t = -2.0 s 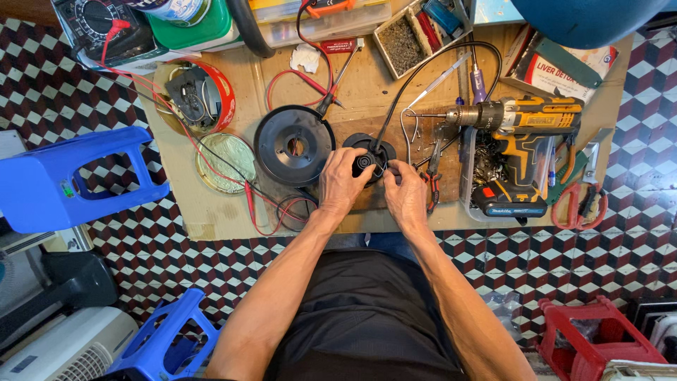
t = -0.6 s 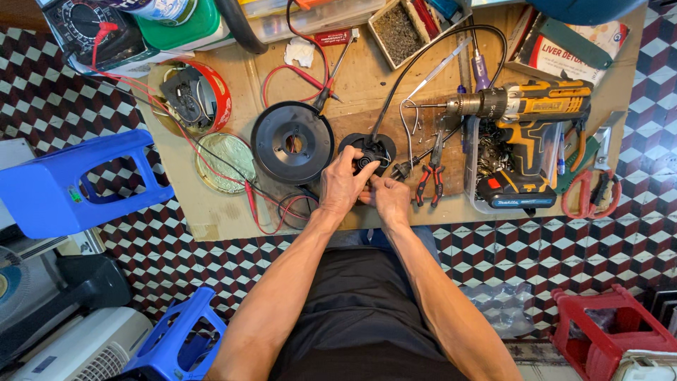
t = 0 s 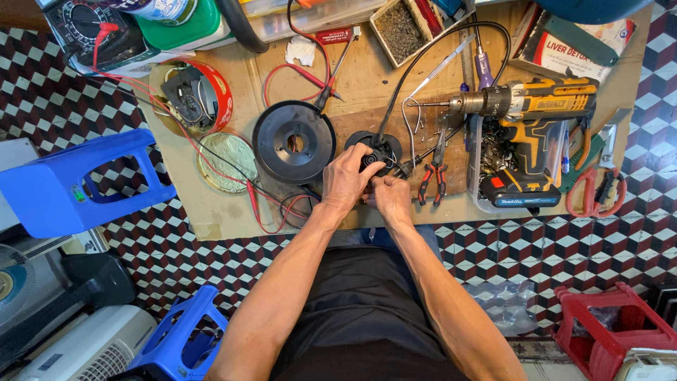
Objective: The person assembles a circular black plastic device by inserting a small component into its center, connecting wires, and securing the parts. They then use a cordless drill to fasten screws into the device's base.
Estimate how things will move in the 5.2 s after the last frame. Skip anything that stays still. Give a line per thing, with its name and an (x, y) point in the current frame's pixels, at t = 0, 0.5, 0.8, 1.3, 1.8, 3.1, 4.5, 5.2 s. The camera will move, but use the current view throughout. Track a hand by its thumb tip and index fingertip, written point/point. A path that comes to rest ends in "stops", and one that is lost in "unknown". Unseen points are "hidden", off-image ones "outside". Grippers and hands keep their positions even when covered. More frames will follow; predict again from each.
round black base plate with connector: (373, 156) (374, 157) (375, 154) (380, 158) (382, 163) (388, 167) stops
left hand: (381, 166)/(367, 154) (383, 166)/(364, 152) (382, 167)/(366, 154) (389, 161)/(369, 148) (398, 176)/(371, 150) (401, 169)/(381, 142) (392, 153)/(386, 141) (384, 164)/(379, 137)
right hand: (373, 177)/(369, 187) (375, 178)/(372, 188) (386, 180)/(385, 180) (382, 174)/(383, 172) (389, 188)/(390, 170) (412, 158)/(398, 160) (391, 179)/(401, 149) (447, 142)/(432, 140)

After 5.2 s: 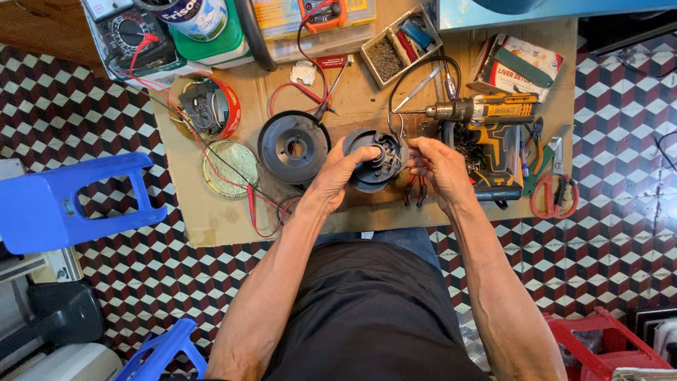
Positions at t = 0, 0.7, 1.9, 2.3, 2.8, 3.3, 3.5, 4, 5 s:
round black base plate with connector: (374, 161) (361, 151) (363, 151) (360, 155) (359, 157) (360, 155) (361, 156) stops
black power cord with plug: (434, 58) (434, 58) (436, 51) (435, 42) (432, 35) (433, 35) (432, 34) (420, 32) (436, 5)
left hand: (374, 151)/(369, 137) (366, 151)/(354, 131) (361, 148)/(356, 131) (361, 154)/(353, 137) (363, 161)/(350, 139) (366, 159)/(354, 132) (367, 159)/(352, 123) (368, 154)/(371, 142) (373, 157)/(356, 112)
right hand: (424, 140)/(412, 142) (392, 151)/(389, 155) (386, 111)/(383, 120) (380, 115)/(383, 118) (375, 119)/(384, 119) (378, 121)/(386, 125) (377, 122)/(387, 125) (374, 119)/(378, 127) (381, 151)/(380, 144)

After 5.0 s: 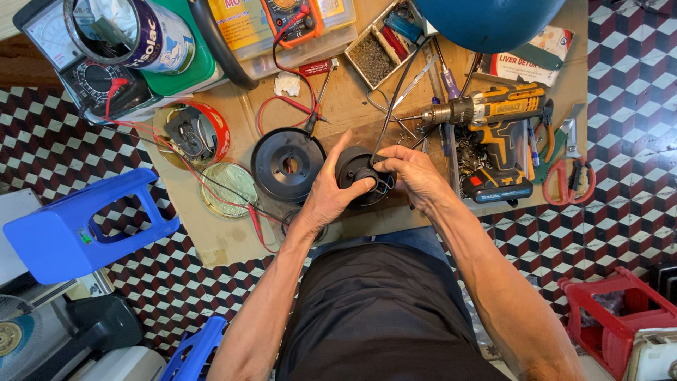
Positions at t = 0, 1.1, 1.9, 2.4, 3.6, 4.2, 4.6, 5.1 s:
round black base plate with connector: (365, 176) (379, 182) (386, 182) (387, 180) (391, 169) stops
black power cord with plug: (421, 44) (417, 28) stops
left hand: (372, 184)/(348, 131) (382, 185)/(379, 158) (384, 179)/(357, 139) (383, 162)/(375, 160) (395, 167)/(375, 150) (395, 167)/(379, 148) stops
right hand: (381, 165)/(379, 157) (411, 158)/(405, 151) (396, 182)/(405, 152) (397, 181)/(408, 158) (402, 173)/(411, 151) (436, 164)/(431, 146) (418, 157)/(410, 153) (418, 157)/(407, 152)

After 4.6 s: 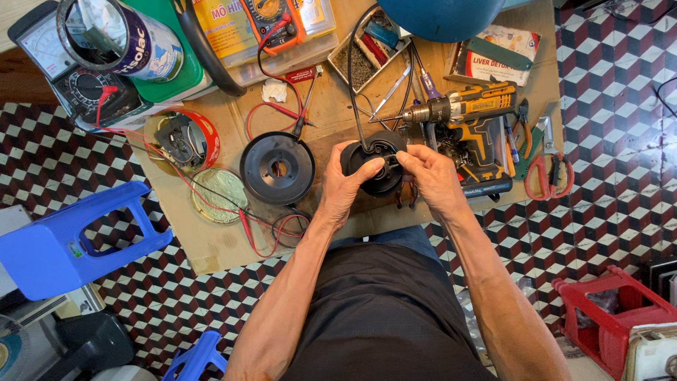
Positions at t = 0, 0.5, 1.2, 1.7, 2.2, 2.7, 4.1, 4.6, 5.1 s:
round black base plate with connector: (376, 163) (374, 163) (379, 171) (378, 169) (376, 167) (377, 169) (373, 189) (374, 187) (376, 196)
left hand: (378, 164)/(363, 144) (375, 162)/(363, 143) (381, 168)/(371, 146) (386, 171)/(371, 146) (373, 156)/(364, 144) (371, 154)/(368, 148) (367, 190)/(359, 169) (371, 181)/(362, 164) (350, 182)/(353, 170)
right hand: (402, 154)/(395, 151) (401, 153)/(392, 149) (405, 149)/(399, 146) (402, 155)/(408, 148) (402, 164)/(398, 149) (401, 158)/(399, 147) (397, 176)/(398, 166) (382, 192)/(382, 177) (380, 198)/(379, 181)

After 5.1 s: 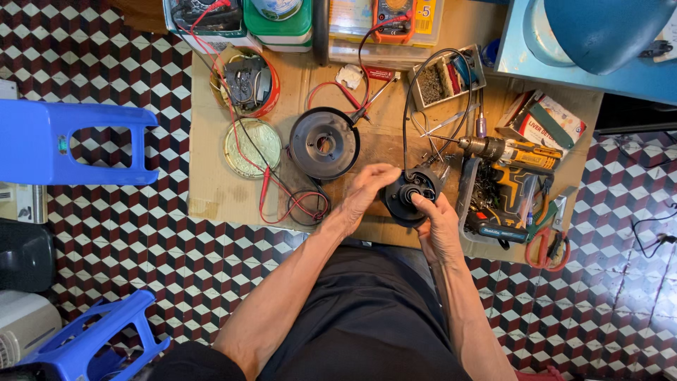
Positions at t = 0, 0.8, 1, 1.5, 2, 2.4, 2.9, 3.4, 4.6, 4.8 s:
round black base plate with connector: (410, 196) (411, 196) (407, 196) (401, 195) (406, 195) (404, 195) (397, 193) (396, 194) (409, 194) (405, 193)
round black plastic cover with center hole: (324, 144) (328, 142) (327, 140) (332, 145) (327, 143) (324, 145) (330, 154) (330, 159) (400, 197) (397, 195)
left hand: (391, 177)/(389, 171) (304, 152)/(299, 148) (299, 150)/(296, 148) (299, 161)/(297, 154) (307, 172)/(304, 155) (301, 174)/(300, 162) (301, 174)/(308, 158) (309, 177)/(311, 160) (373, 190)/(374, 183) (371, 186)/(374, 179)
right hand: (417, 197)/(416, 186) (422, 197)/(419, 186) (419, 196)/(417, 186) (412, 195)/(411, 185) (417, 195)/(415, 184) (421, 193)/(414, 184) (412, 189)/(406, 183) (408, 189)/(403, 183) (405, 202)/(404, 190) (401, 201)/(401, 188)

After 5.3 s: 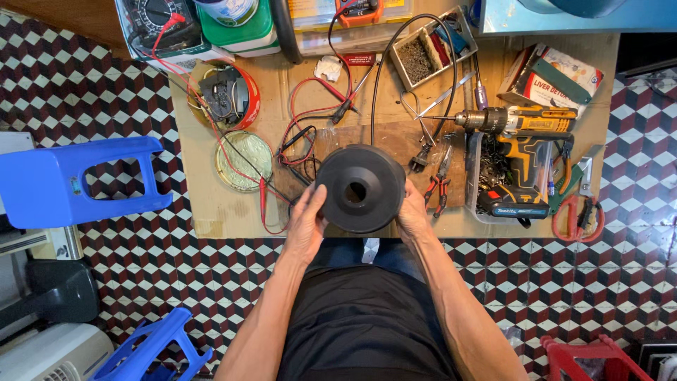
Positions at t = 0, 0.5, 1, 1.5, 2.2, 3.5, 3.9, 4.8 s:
round black plastic cover with center hole: (360, 189) (316, 187) (315, 167) (316, 177) (356, 187) (358, 181) (368, 182) (379, 183)
black power cord with plug: (427, 15) (427, 15) (427, 15) (427, 15) (427, 15) (441, 36) (452, 43) (457, 58)
left hand: (319, 191)/(327, 180) (279, 189)/(286, 183) (280, 177)/(286, 169) (283, 183)/(287, 175) (323, 184)/(324, 173) (322, 181)/(324, 173) (333, 180)/(334, 172) (351, 182)/(344, 171)
right hand: (383, 189)/(385, 176) (378, 185)/(385, 174) (380, 186)/(396, 171) (377, 185)/(403, 176) (400, 190)/(402, 181) (415, 161)/(409, 166) (420, 165)/(427, 159) (400, 190)/(416, 176)

